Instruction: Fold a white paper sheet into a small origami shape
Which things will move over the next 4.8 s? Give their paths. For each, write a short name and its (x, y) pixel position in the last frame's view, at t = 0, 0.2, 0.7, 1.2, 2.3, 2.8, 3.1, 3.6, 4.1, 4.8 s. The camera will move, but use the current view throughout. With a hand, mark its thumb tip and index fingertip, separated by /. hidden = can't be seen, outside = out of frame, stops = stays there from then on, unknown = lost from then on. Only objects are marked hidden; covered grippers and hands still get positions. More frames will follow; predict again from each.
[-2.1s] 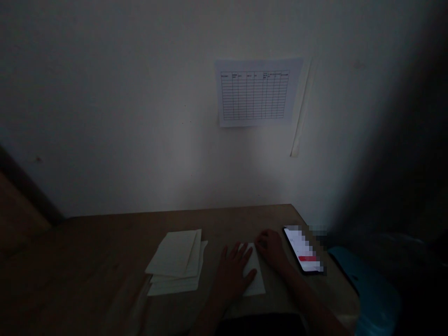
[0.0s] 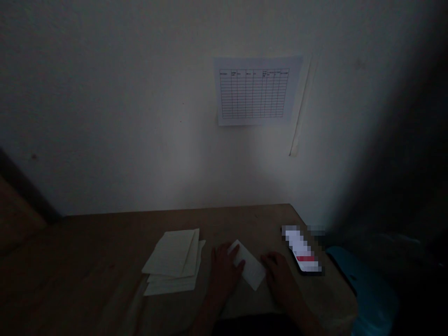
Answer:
folded white paper sheet: (247, 264) (249, 267) (251, 263) (249, 250) (245, 248) (242, 249) (243, 252) (244, 250) stops
left hand: (240, 262)/(238, 247) (238, 263)/(236, 244) (236, 256)/(237, 251) (232, 255)/(233, 252) (236, 258)/(235, 245) (245, 263)/(244, 250) (246, 268)/(239, 247) (241, 269)/(241, 257) (239, 259)/(238, 253) (235, 257)/(234, 257)
right hand: (269, 271)/(260, 258) (265, 271)/(261, 258) (267, 268)/(261, 256) (260, 242)/(257, 240) (266, 248)/(258, 246) (255, 255)/(251, 253) (251, 258)/(251, 254) (253, 262)/(248, 254) (252, 260)/(249, 258) (253, 262)/(252, 263)

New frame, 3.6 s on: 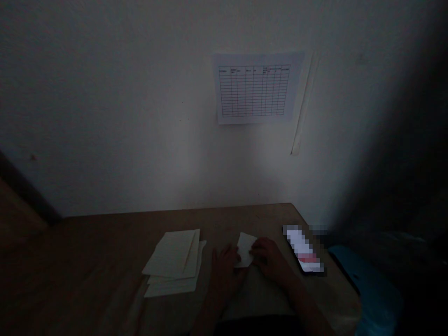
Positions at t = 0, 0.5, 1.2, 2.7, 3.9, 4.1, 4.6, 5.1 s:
left hand: (243, 270)/(243, 257) (240, 259)/(240, 253) (237, 257)/(236, 257) (242, 274)/(245, 259) (235, 252)/(237, 252) (235, 251)/(237, 252) (236, 271)/(244, 256) (238, 275)/(246, 256)
right hand: (255, 262)/(250, 254) (253, 260)/(251, 258) (254, 262)/(253, 263) (259, 260)/(251, 256) (254, 258)/(252, 257) (255, 258)/(252, 257) (252, 259)/(249, 256) (253, 261)/(247, 254)

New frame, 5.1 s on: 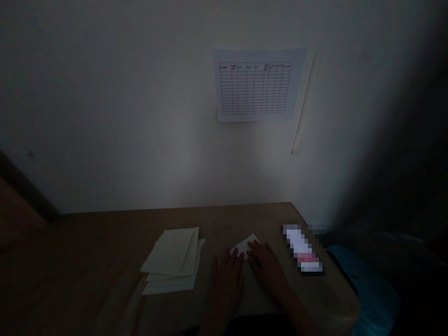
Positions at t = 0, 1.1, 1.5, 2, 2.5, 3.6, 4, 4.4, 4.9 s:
left hand: (237, 274)/(245, 255) (239, 272)/(244, 254) (239, 272)/(244, 253) (240, 271)/(245, 254) (242, 272)/(240, 256) (225, 268)/(222, 253) (236, 267)/(239, 249) (242, 269)/(241, 250) (235, 270)/(231, 250)

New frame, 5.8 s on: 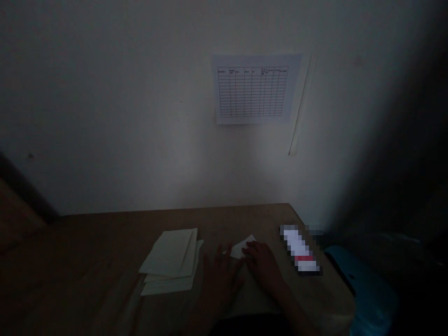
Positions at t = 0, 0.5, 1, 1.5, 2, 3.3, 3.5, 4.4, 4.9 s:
folded white paper sheet: (240, 247) (239, 249) (240, 247) (239, 247) (232, 259) stops
left hand: (238, 278)/(244, 259) (230, 268)/(232, 255) (222, 263)/(227, 253) (242, 273)/(245, 260) (238, 268)/(241, 267) (236, 267)/(239, 256) stops
right hand: (248, 258)/(243, 251) (248, 260)/(243, 251) (251, 258)/(243, 251) (252, 244)/(248, 237) (252, 272)/(248, 264) (242, 249)/(242, 248) (242, 251)/(241, 251) (243, 256)/(241, 253) (247, 263)/(244, 264)

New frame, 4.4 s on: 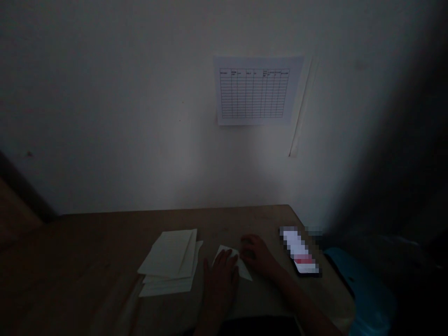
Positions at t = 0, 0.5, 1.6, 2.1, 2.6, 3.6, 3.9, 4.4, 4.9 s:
folded white paper sheet: (233, 261) (233, 262) (233, 261) (232, 261) (233, 260) (233, 261) (233, 261) (233, 261) (219, 260)
left hand: (233, 269)/(239, 257) (233, 269)/(239, 258) (232, 269)/(238, 257) (232, 269)/(239, 258) (233, 269)/(239, 258) (233, 270)/(239, 258) (233, 270)/(238, 258) (234, 270)/(238, 257) (225, 275)/(235, 260)
right hand: (243, 257)/(241, 255) (246, 265)/(244, 265) (254, 269)/(250, 269) (245, 253)/(242, 253) (242, 248)/(239, 247) (245, 257)/(242, 258) (252, 268)/(247, 270) (259, 277)/(257, 279) (266, 256)/(264, 257)

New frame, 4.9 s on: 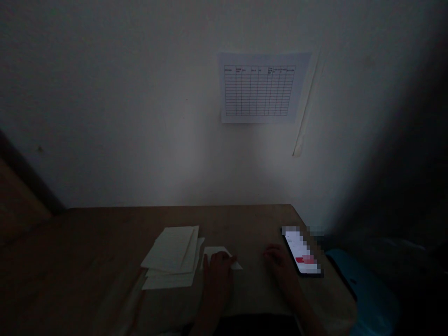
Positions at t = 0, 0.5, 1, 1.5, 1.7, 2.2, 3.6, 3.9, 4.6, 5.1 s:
folded white paper sheet: (220, 257) (229, 247) (229, 246) (244, 242) (244, 245) (246, 245) (242, 247) stops
left hand: (226, 271)/(236, 258) (232, 263)/(235, 253) (229, 259)/(231, 262) (232, 238)/(234, 240) (231, 245)/(232, 242) (235, 251)/(238, 249) (235, 255)/(240, 245) (235, 254)/(240, 250) (238, 256)/(242, 253) (239, 253)/(242, 252)
right hand: (267, 255)/(265, 256) (266, 255)/(264, 254) (265, 258)/(263, 256) (252, 240)/(250, 236) (252, 240)/(253, 236) (256, 242)/(253, 237) (248, 256)/(242, 255) (247, 256)/(242, 256) (246, 256)/(243, 255) (250, 254)/(243, 243)

